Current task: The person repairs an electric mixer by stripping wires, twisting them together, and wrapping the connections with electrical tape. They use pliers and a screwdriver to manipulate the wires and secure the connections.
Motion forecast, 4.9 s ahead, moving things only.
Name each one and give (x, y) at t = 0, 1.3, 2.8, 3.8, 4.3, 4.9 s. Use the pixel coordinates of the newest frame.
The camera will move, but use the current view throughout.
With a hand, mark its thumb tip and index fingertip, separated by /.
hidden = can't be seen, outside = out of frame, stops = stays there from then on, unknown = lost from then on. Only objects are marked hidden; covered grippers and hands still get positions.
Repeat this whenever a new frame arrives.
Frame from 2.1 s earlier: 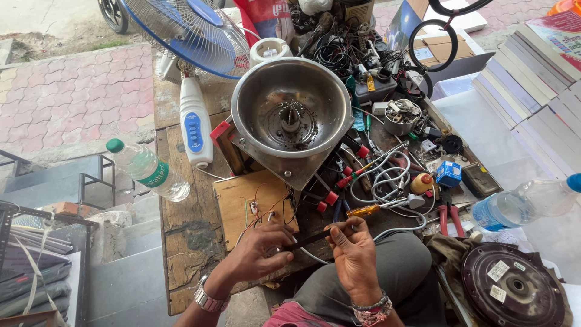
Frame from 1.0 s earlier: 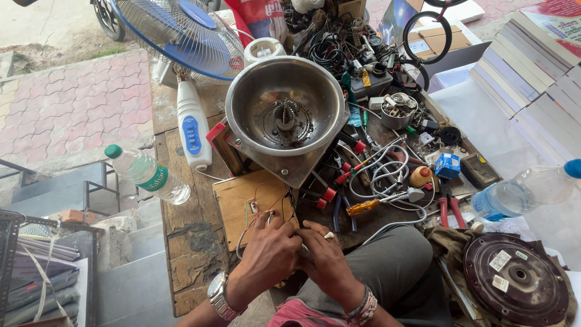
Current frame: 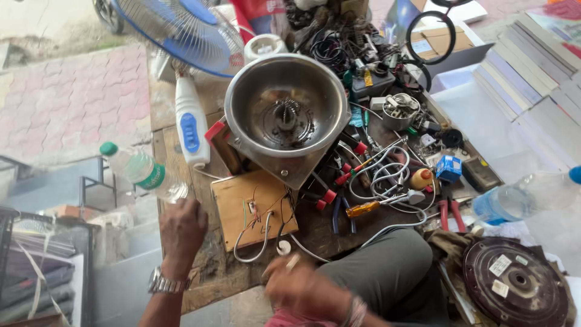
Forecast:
white cylindrical capacitor with wires: (284, 247) (284, 247) (284, 247) (272, 236) (281, 237) (281, 237)
left hand: (206, 205)/(204, 208) (297, 234)/(301, 223) (278, 202)/(271, 187) (266, 197)/(265, 193) (276, 196)/(273, 191) (283, 194)/(280, 186)
right hand: (270, 290)/(269, 297) (330, 241)/(305, 212) (303, 241)/(304, 222) (272, 251)/(267, 242) (298, 245)/(295, 234) (379, 203)/(400, 186)

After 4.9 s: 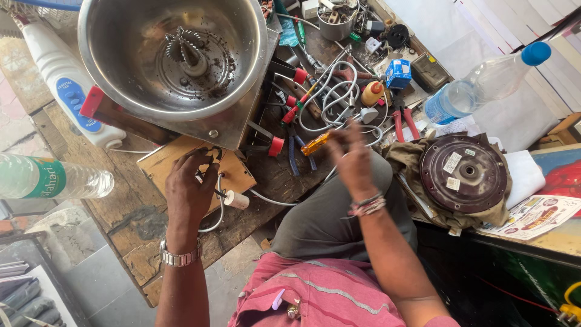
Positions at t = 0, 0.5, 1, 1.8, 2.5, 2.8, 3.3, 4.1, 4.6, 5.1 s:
small red-handled tool: hidden hidden hidden (378, 107) (378, 107) (378, 107) (362, 115) (329, 131) (252, 180) (268, 182)
small yellow bottle with red cap: (371, 94) (371, 94) (371, 94) (367, 90) (364, 80) stops
left hand: (215, 166)/(208, 157) (213, 170)/(206, 159) (215, 169)/(208, 159) (199, 169)/(192, 160) (208, 168)/(200, 155) (210, 169)/(203, 156) (203, 173)/(196, 160) (196, 174)/(192, 166) (191, 178)/(188, 174) (181, 174)/(174, 162)
right hand: (331, 141)/(350, 116) (380, 103)/(386, 79) (380, 108)/(390, 81) (369, 115)/(376, 83) (392, 100)/(409, 75) (379, 109)/(392, 81) (383, 100)/(393, 72) (329, 139)/(354, 112) (248, 195)/(257, 184) (267, 191)/(274, 179)

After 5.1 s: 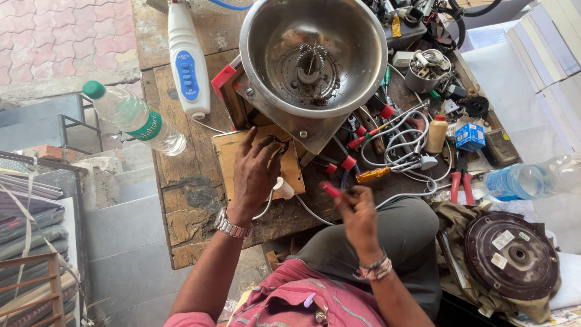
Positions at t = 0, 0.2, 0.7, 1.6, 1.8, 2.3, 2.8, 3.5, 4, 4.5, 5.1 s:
small red-handled tool: (333, 192) (347, 170) hidden hidden hidden hidden hidden hidden hidden hidden hidden
left hand: (277, 156)/(277, 145) (279, 155)/(279, 146) (286, 161)/(282, 140) (290, 149)/(288, 142) (292, 150)/(291, 143) (292, 154)/(293, 145) (290, 154)/(291, 147) (292, 153)/(291, 147) (298, 152)/(296, 142) (298, 149)/(299, 140) (292, 150)/(291, 143)
right hand: (337, 198)/(346, 190) (350, 175)/(358, 169) (327, 150)/(333, 137) (325, 148)/(321, 122) (327, 140)/(321, 123) (330, 149)/(329, 131) (324, 156)/(320, 143) (319, 152)/(328, 130) (318, 152)/(326, 128) (319, 152)/(325, 131) (323, 148)/(330, 132)

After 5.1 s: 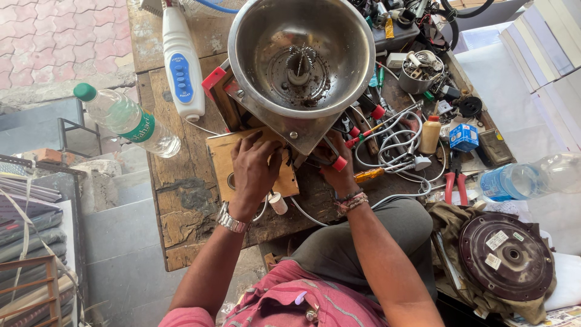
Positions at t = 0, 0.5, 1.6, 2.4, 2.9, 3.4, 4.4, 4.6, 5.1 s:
white cylindrical capacitor with wires: (278, 203) (278, 203) (278, 203) (280, 188) (277, 198) (276, 200) (278, 202) stops
left hand: (280, 150)/(279, 144) (282, 159)/(277, 154) (282, 156)/(284, 148) (272, 156)/(270, 141) (282, 184)/(283, 170) (281, 179)/(283, 169) (280, 180)/(281, 172) (285, 183)/(285, 172) (284, 181)/(287, 174)
right hand: (312, 149)/(319, 133) (326, 192)/(335, 172) (300, 220)/(303, 200) (307, 198)/(293, 184) (348, 168)/(295, 171) (350, 166)/(293, 168) (350, 172)/(295, 170) stops

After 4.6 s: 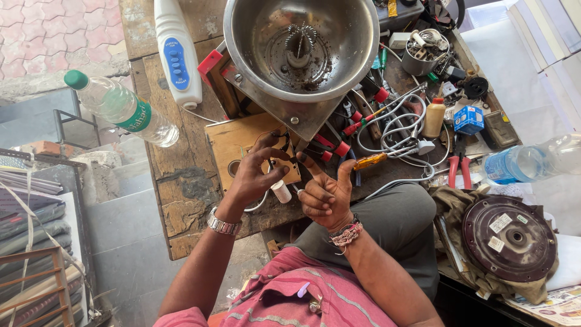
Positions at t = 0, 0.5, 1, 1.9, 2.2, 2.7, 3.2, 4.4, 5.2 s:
left hand: (287, 170)/(287, 159) (286, 168)/(289, 161) (284, 167)/(287, 166) (279, 165)/(283, 159) (283, 172)/(284, 163) (298, 179)/(294, 170) (299, 183)/(301, 172) stops
right hand: (356, 158)/(298, 155) (359, 157)/(296, 157) (354, 155)/(293, 157) (306, 194)/(295, 181) (316, 191)/(301, 184) (319, 190)/(307, 180) (321, 199)/(310, 199) (322, 197)/(308, 197) (319, 195)/(305, 193)

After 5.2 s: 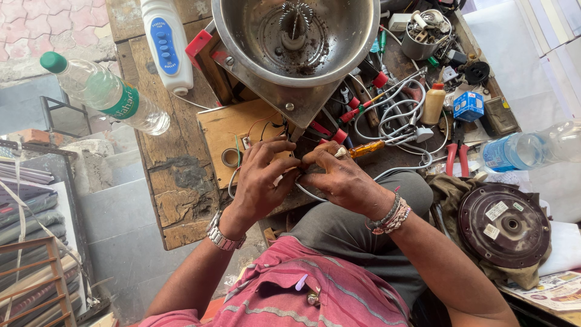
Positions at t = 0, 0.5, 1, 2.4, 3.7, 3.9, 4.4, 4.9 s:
strip of black tape: hidden hidden hidden (334, 146) (327, 157) (329, 156) (334, 154) (335, 153)
left hand: (295, 174)/(298, 163) (294, 176)/(295, 169) (288, 168)/(287, 165) (310, 159)/(315, 150) (310, 161)/(318, 158) (310, 157)/(322, 150) (321, 164)/(326, 153) (324, 165)/(329, 155)
right hand: (315, 185)/(300, 183) (313, 186)/(301, 182) (304, 188)/(297, 179) (411, 157)/(334, 143) (409, 163)/(327, 153) (418, 165)/(334, 150) (424, 164)/(337, 146) (424, 166)/(336, 144)

